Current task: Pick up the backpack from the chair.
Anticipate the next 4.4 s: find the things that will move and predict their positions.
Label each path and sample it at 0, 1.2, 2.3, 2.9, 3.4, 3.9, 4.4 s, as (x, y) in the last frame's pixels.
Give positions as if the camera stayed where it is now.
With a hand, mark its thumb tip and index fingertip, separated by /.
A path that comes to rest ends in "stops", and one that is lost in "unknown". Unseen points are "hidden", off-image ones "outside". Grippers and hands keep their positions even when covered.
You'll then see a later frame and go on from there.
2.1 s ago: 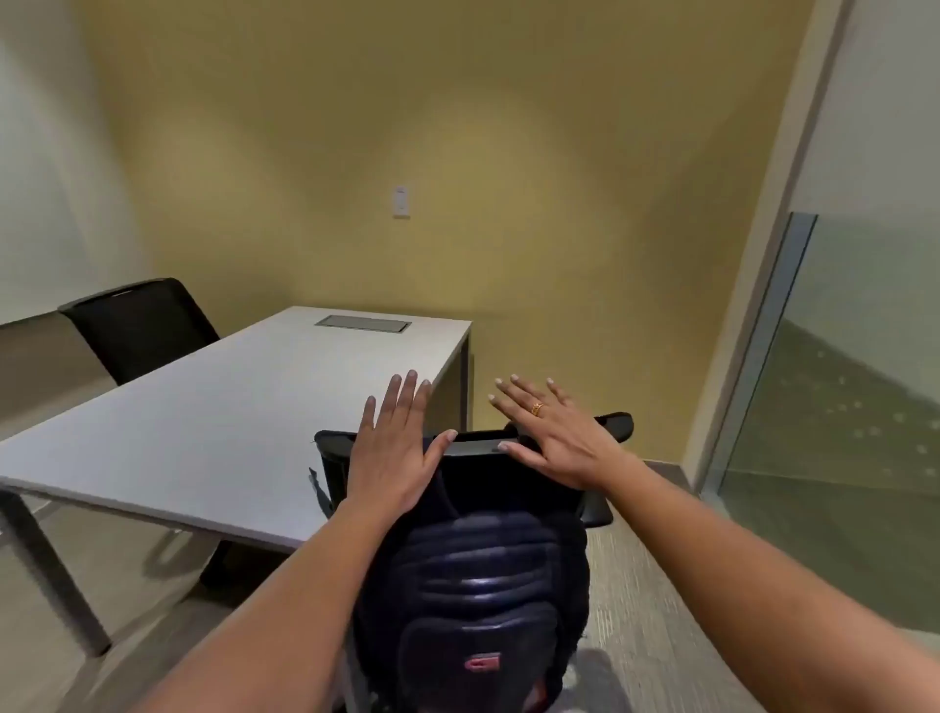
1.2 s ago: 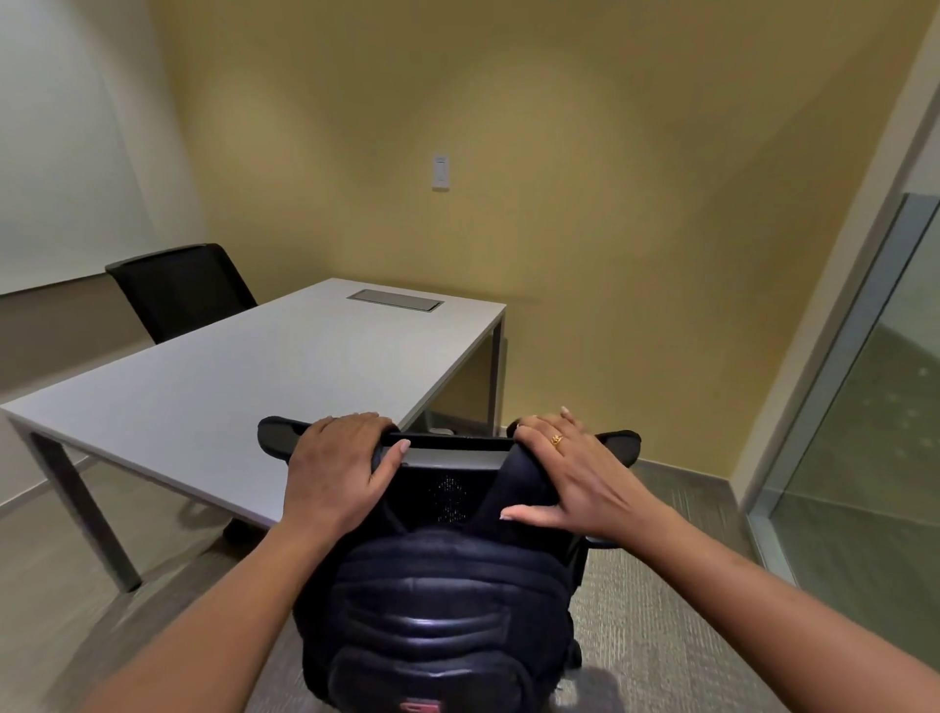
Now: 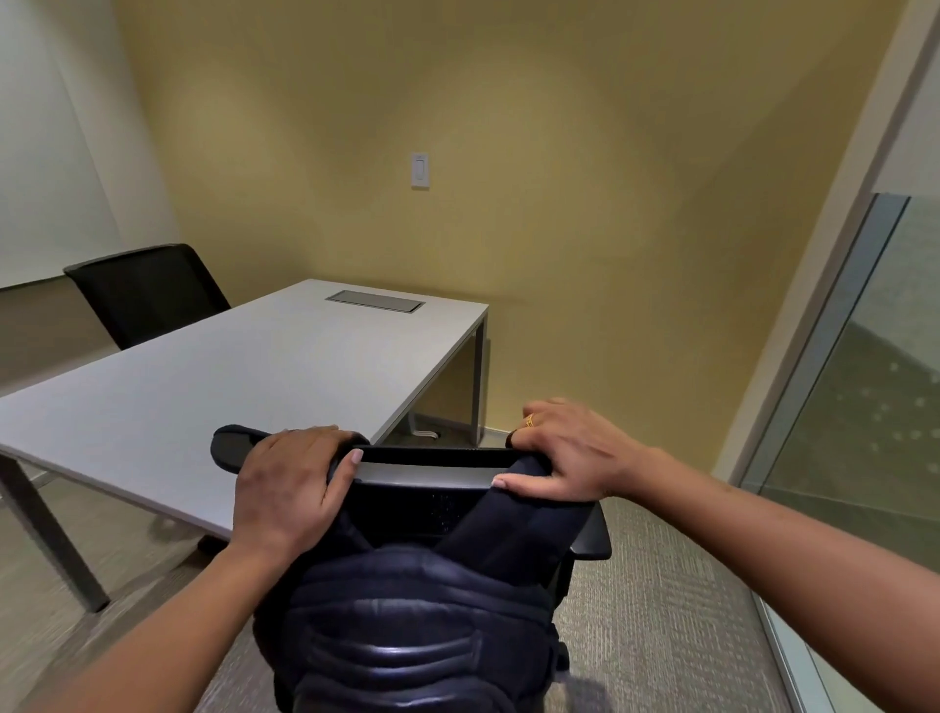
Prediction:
black backpack with red logo: (411, 635) (409, 630) (404, 657) (373, 648) (354, 702) outside outside
left hand: (351, 444)/(350, 447) (354, 443)/(347, 444) (303, 553)/(365, 446) (206, 516)/(253, 428) (99, 572)/(200, 460) outside/(323, 564) outside/(749, 608)
right hand: (491, 478)/(543, 461) (562, 504)/(577, 441) (560, 564)/(537, 458) (469, 574)/(492, 456) (428, 543)/(494, 422) unknown

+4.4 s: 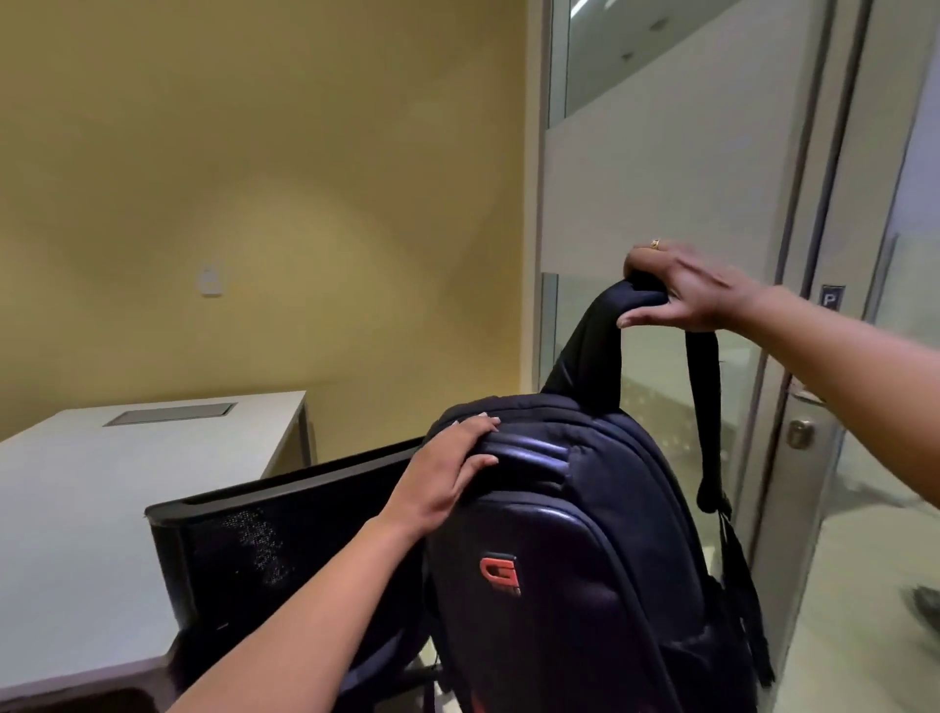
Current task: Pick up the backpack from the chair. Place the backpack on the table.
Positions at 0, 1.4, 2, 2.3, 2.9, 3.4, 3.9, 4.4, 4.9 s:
black backpack with red logo: (580, 566) (641, 472) (593, 403) (573, 372) (518, 350) (451, 333) (396, 325) (336, 319) (270, 324)
left hand: (491, 451)/(495, 417) (634, 388)/(616, 359) (590, 340)/(580, 321) (569, 320)/(561, 304) (509, 310)/(500, 300) (443, 301)/(432, 299) (384, 294)/(373, 292) (321, 281)/(307, 270) (254, 286)/(240, 275)
right hand: (614, 319)/(638, 289) (644, 395)/(640, 368) (598, 344)/(598, 325) (576, 324)/(576, 306) (514, 312)/(510, 302) (448, 305)/(443, 298) (388, 297)/(383, 291) (321, 284)/(315, 274) (256, 287)/(248, 277)

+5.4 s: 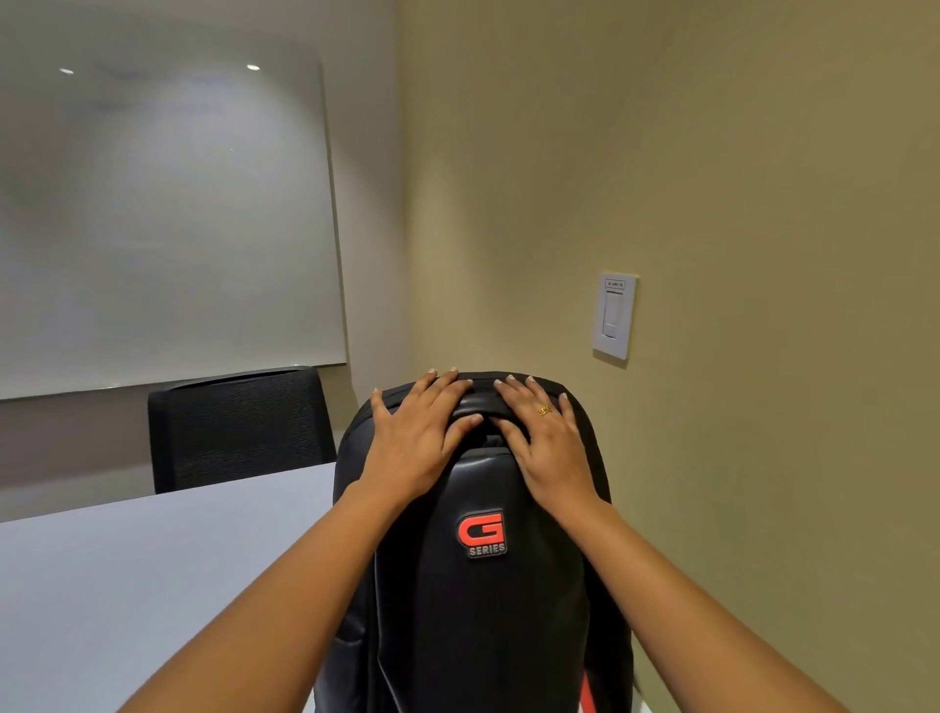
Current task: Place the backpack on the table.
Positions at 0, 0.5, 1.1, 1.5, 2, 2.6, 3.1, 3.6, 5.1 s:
black backpack with red logo: (479, 556) (469, 544) (422, 561) (430, 571) (455, 584) (519, 561) (558, 548) (542, 556) (573, 526)
left hand: (475, 410)/(468, 373) (452, 391)/(444, 365) (394, 422)/(358, 387) (443, 415)/(439, 383) (436, 398)/(456, 372) (502, 407)/(499, 373) (585, 422)/(570, 393) (576, 428)/(558, 382) (548, 483)/(516, 429)
right hand: (502, 410)/(500, 372) (502, 481)/(551, 431) (443, 454)/(453, 406) (449, 461)/(477, 424) (381, 538)/(490, 440) (565, 494)/(540, 426) (640, 486)/(643, 453) (614, 448)/(606, 421) (601, 475)/(625, 418)

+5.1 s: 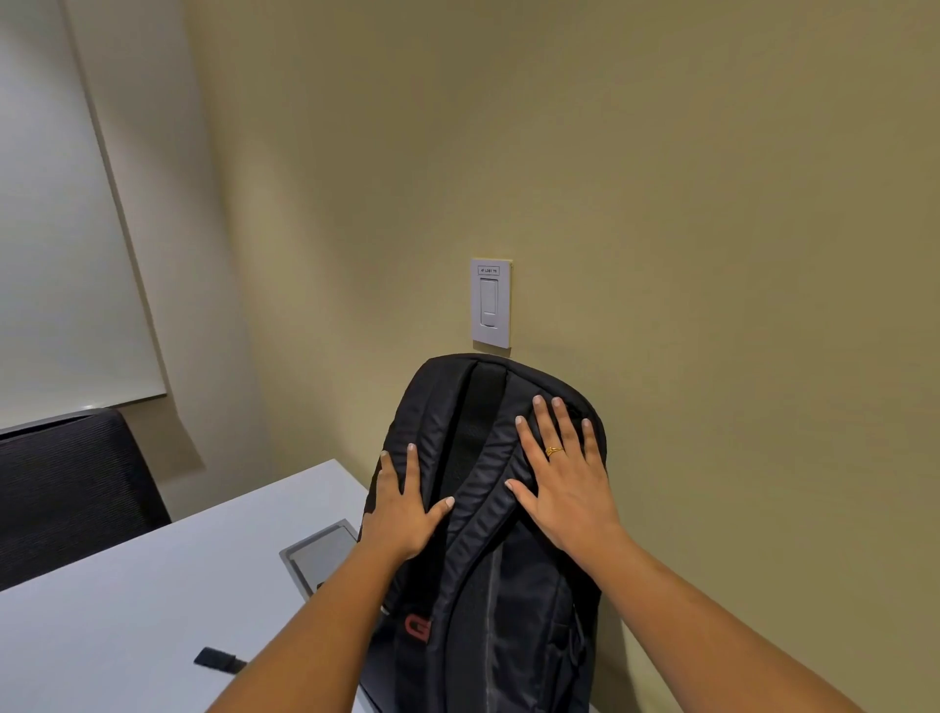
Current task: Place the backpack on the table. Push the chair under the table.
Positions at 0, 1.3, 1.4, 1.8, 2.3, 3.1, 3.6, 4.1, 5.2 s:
black backpack with red logo: (482, 532) (463, 543) stops
left hand: (451, 493)/(406, 441) (443, 699)/(407, 616) outside/(412, 639) outside unknown
right hand: (507, 473)/(523, 409) (510, 681)/(531, 593) outside/(538, 619) outside unknown

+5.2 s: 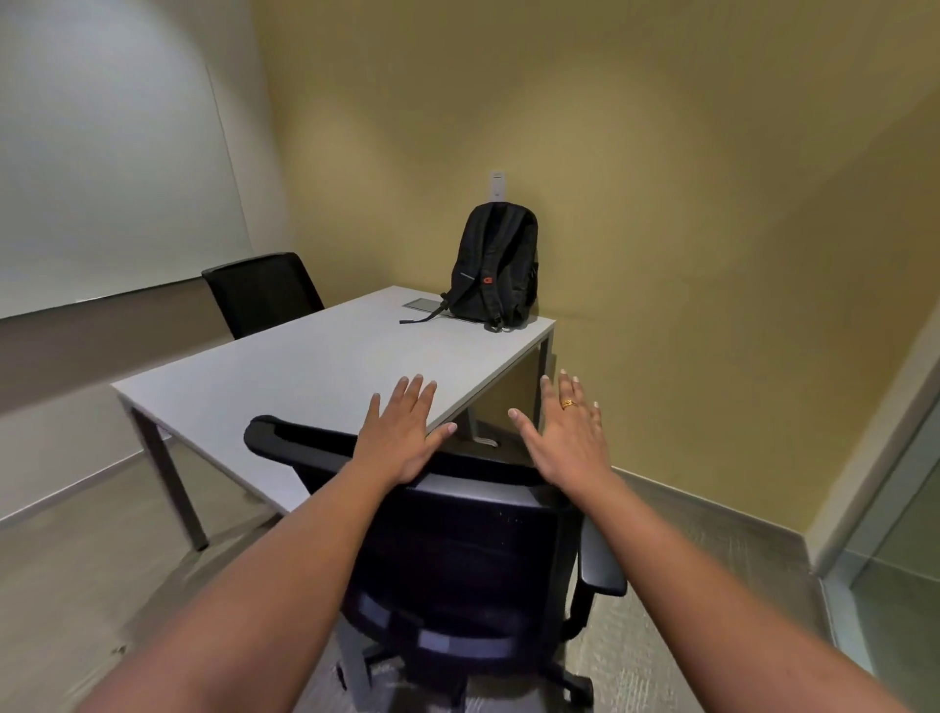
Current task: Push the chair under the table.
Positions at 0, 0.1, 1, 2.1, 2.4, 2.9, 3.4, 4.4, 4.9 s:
black mesh office chair: (458, 547) (444, 555) (356, 559) (477, 517) (538, 493) (582, 439) (597, 395) (603, 339) (591, 325)
left hand: (449, 419)/(430, 375) (437, 423)/(418, 377) (360, 448)/(359, 397) (470, 420)/(447, 381) (534, 405)/(498, 367) (585, 365)/(545, 339) (594, 332)/(554, 316) (587, 296)/(558, 287) (577, 285)/(550, 279)
right hand: (512, 405)/(549, 370) (488, 412)/(527, 373) (401, 454)/(447, 412) (510, 423)/(534, 385) (561, 402)/(573, 368) (597, 364)/(593, 338) (603, 332)/(592, 313) (593, 292)/(578, 278) (576, 283)/(565, 269)

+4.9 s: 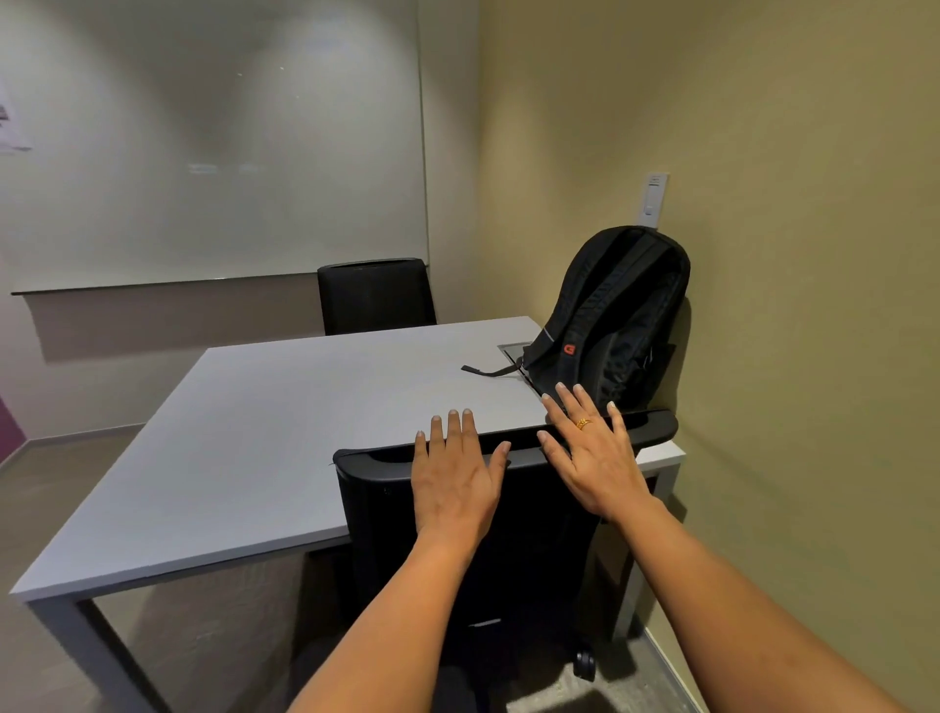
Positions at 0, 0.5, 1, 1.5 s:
black mesh office chair: (511, 547) (540, 519) (538, 519) (530, 527)
left hand: (504, 440)/(463, 403) (520, 416)/(484, 385) (511, 420)/(479, 382) (507, 423)/(473, 387)
right hand: (540, 430)/(546, 389) (556, 410)/(557, 375) (556, 415)/(554, 381) (547, 421)/(552, 384)

